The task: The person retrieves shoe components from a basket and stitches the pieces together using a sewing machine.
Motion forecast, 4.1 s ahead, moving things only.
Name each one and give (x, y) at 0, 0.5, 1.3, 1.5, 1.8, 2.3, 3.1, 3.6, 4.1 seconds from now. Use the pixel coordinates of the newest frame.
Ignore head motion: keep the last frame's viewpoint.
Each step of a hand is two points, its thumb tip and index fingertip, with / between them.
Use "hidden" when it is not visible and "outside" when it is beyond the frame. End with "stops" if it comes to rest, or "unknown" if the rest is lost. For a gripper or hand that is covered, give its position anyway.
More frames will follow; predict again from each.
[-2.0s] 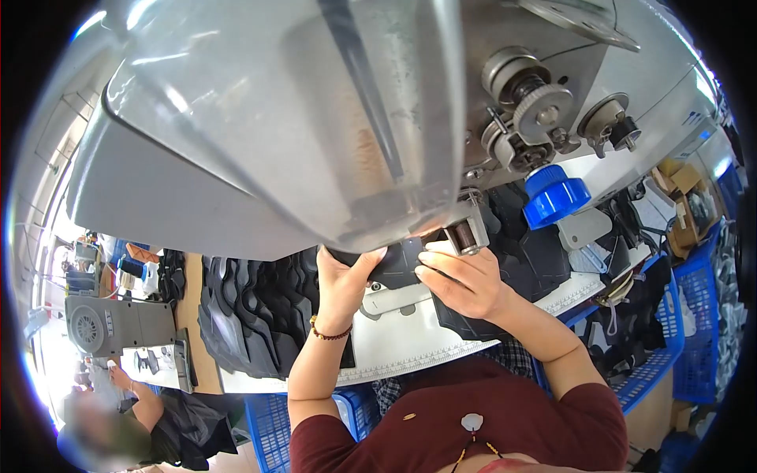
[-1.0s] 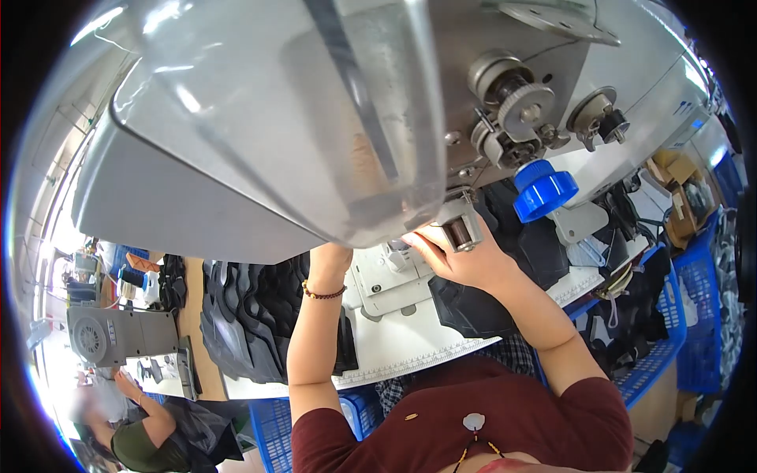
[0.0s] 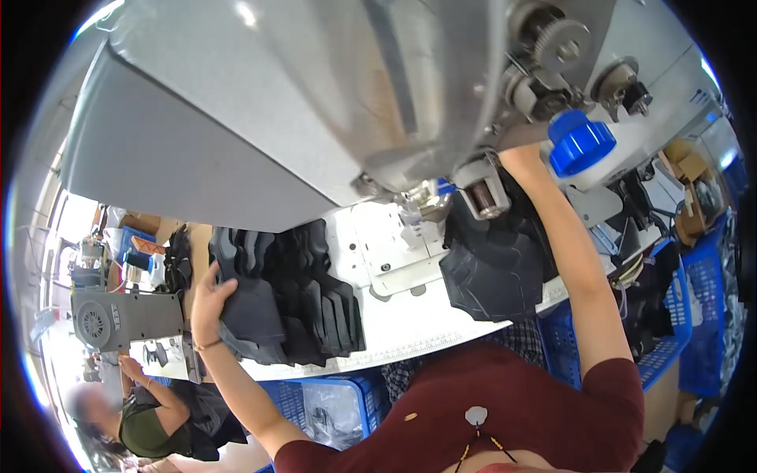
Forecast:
black shoe upper panel: (491, 272) (491, 272) (402, 264) (399, 267) (399, 266) (399, 263) (386, 250) (384, 244) (389, 235)
curved black shoe trim strip: hidden (557, 207) (420, 331) (418, 332) (419, 330) (419, 327) (403, 302) (422, 290) (463, 272)
left hand: (233, 282)/(216, 261) (443, 271)/(449, 239) (405, 219)/(411, 230) (402, 220)/(408, 227) (400, 217)/(406, 223) (398, 218)/(402, 220) (385, 213)/(386, 203) (372, 206)/(372, 193) (403, 233)/(408, 242)
right hand: (502, 126)/(506, 122) (542, 154)/(538, 134) (428, 285)/(414, 271) (424, 286)/(411, 273) (423, 282)/(408, 269) (421, 278)/(410, 267) (408, 259)/(398, 248) (411, 250)/(401, 237) (445, 235)/(440, 222)

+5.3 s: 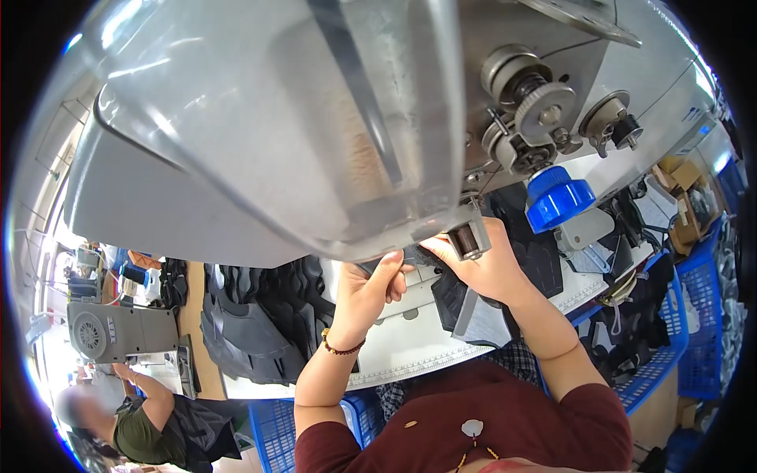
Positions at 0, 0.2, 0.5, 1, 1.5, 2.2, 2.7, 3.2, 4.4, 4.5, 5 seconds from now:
black shoe upper panel: (414, 257) (413, 256) (412, 254) (451, 299) (456, 305) (452, 304) (452, 265) (422, 302) (412, 294) stops
left hand: (394, 251)/(406, 267) (392, 250)/(401, 264) (386, 247)/(396, 258) (377, 237)/(386, 242) (368, 223)/(373, 233) (370, 221)/(379, 228) (454, 300)/(457, 287) (408, 262)/(420, 268) (397, 243)/(400, 237) (396, 243)/(399, 236) (402, 264)/(403, 260)
right hand: (436, 243)/(430, 234) (433, 246)/(431, 236) (434, 253)/(431, 241) (428, 243)/(428, 231) (432, 240)/(428, 233) (430, 229)/(428, 220) (440, 173)/(443, 168) (449, 268)/(423, 254) (442, 261)/(427, 250) (442, 259)/(426, 246) (445, 269)/(439, 257)

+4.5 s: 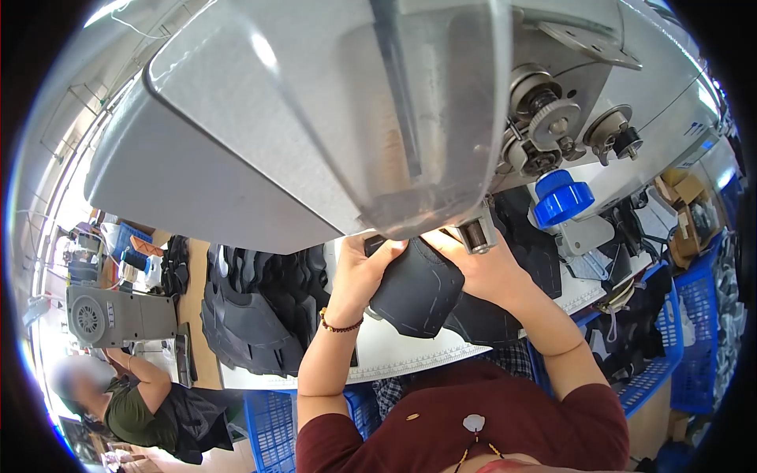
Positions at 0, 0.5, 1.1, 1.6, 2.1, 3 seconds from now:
black shoe upper panel: (416, 290) (413, 291) (401, 287) (394, 282) (386, 271) (384, 261)
left hand: (403, 238)/(406, 233) (408, 259)/(409, 256) (399, 249)/(398, 236) (402, 253)/(384, 215) (395, 242)/(388, 209) (382, 235)/(378, 205)
right hand: (447, 257)/(432, 243) (449, 266)/(444, 254) (447, 263)/(446, 254) (445, 262)/(441, 250) (439, 260)/(437, 250) (425, 251)/(434, 237)

